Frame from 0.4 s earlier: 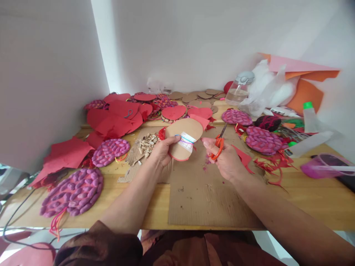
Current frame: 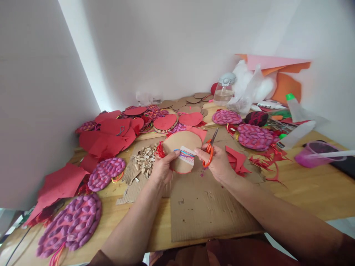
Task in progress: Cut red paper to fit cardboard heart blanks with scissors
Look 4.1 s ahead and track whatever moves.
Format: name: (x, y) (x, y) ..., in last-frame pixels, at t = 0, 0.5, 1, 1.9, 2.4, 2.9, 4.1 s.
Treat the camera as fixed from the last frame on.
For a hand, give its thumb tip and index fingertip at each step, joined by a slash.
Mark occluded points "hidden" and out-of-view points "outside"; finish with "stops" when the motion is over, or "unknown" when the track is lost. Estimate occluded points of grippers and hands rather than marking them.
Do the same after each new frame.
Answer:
cardboard heart with red paper backing and tassel: (183, 149) (172, 144) (171, 146) (175, 156) (178, 158) stops
orange-handled scissors: (210, 150) (205, 154) (202, 157) (201, 158) (204, 162) (204, 163) (205, 166)
left hand: (181, 151)/(175, 143) (171, 145)/(164, 139) (169, 147)/(164, 141) (173, 157)/(166, 151) (177, 159)/(170, 152) (179, 160)/(171, 154) (175, 158)/(168, 151)
right hand: (194, 149)/(200, 154) (198, 157)/(206, 160) (195, 159)/(203, 159) (195, 160)/(207, 165) (196, 163)/(206, 169) (197, 160)/(206, 169) (196, 167)/(207, 171)

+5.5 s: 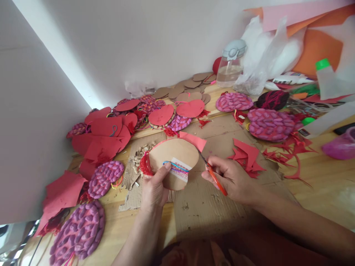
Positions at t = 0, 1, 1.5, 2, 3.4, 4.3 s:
cardboard heart with red paper backing and tassel: (174, 160) (174, 163) (176, 165) (175, 165) (177, 167) (180, 172)
orange-handled scissors: (212, 174) (214, 174) (216, 176) (216, 176) (216, 178) (221, 181)
left hand: (170, 162)/(160, 149) (169, 164)/(159, 148) (171, 165)/(159, 148) (171, 166)/(159, 147) (173, 169)/(164, 151) (175, 173)/(168, 157)
right hand: (200, 177)/(218, 178) (202, 178)/(221, 179) (202, 178)/(219, 179) (203, 178)/(222, 178) (204, 179)/(222, 179) (209, 184)/(227, 180)

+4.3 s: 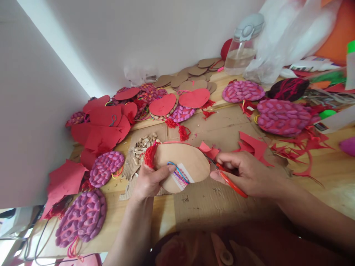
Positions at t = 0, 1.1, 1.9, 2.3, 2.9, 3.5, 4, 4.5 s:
cardboard heart with red paper backing and tassel: (181, 165) (182, 166) (183, 167) (185, 168) (188, 168) (202, 152) (202, 146) (190, 154)
orange-handled scissors: (225, 177) (226, 177) (227, 179) (227, 178) (224, 163) (241, 143) (237, 144) (232, 153)
left hand: (176, 166)/(169, 149) (177, 167)/(171, 149) (177, 170)/(172, 152) (179, 170)/(175, 155) (183, 171)/(181, 157) (167, 163)/(179, 151) (185, 155)/(189, 156) (193, 170)/(185, 152)
right hand: (212, 179)/(232, 175) (212, 177)/(235, 176) (215, 179)/(238, 178) (216, 179)/(240, 178) (209, 176)/(211, 164) (223, 147)/(228, 142) (222, 140)/(229, 145) (215, 152)/(221, 155)

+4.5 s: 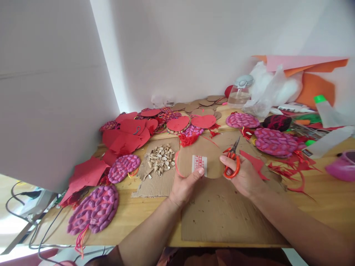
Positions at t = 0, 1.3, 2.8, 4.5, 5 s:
cardboard heart with red paper backing and tassel: (200, 158) (211, 175) (207, 176) (212, 182) (216, 185)
orange-handled scissors: (232, 159) (234, 158) (238, 155) (218, 161) (221, 164)
left hand: (203, 168)/(196, 157) (208, 177)/(204, 164) (202, 172)/(205, 169) (207, 177)/(208, 170) (210, 184)/(211, 175)
right hand: (219, 156)/(224, 162) (220, 164)/(216, 159) (223, 161)/(227, 158) (214, 176)/(199, 174) unknown

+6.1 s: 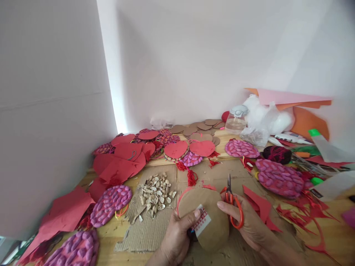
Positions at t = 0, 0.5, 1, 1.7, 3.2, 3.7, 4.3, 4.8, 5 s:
cardboard heart with red paper backing and tassel: (204, 214) (201, 209) (186, 192) (187, 190) (186, 190) (190, 193) (190, 194) stops
orange-handled scissors: (232, 202) (233, 198) (225, 219) (216, 211) (221, 217) (224, 219) (226, 220) stops
left hand: (200, 212)/(198, 196) (198, 208)/(196, 195) (184, 199)/(178, 185) (185, 195)/(179, 185) (182, 196)/(176, 186) (187, 199)/(181, 190) (188, 200)/(180, 187) (189, 201)/(184, 193) (189, 201)/(184, 192)
right hand: (219, 203)/(220, 203) (223, 193)/(220, 196) (214, 219)/(222, 225) (207, 208)/(217, 219) (210, 215)/(223, 226) (211, 217)/(225, 226) (211, 219)/(228, 228) (213, 218)/(232, 228) (213, 218)/(232, 230)

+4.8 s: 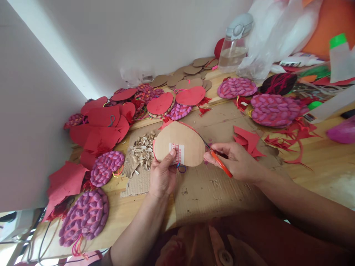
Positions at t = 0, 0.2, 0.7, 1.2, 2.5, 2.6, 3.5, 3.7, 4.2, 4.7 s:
cardboard heart with red paper backing and tassel: (179, 145) (179, 145) (181, 147) (183, 147) (184, 149) (184, 150) (186, 152) stops
left hand: (177, 150)/(172, 144) (176, 150)/(172, 144) (178, 151)/(171, 141) (179, 152)/(171, 140) (180, 154)/(173, 142) (180, 154)/(173, 142) (182, 156)/(175, 143) (181, 155)/(174, 143) (182, 156)/(177, 146) (184, 156)/(179, 150)
right hand: (201, 159)/(221, 163) (202, 159)/(220, 164) (203, 160)/(223, 164) (204, 161)/(221, 165) (205, 162)/(227, 164) stops

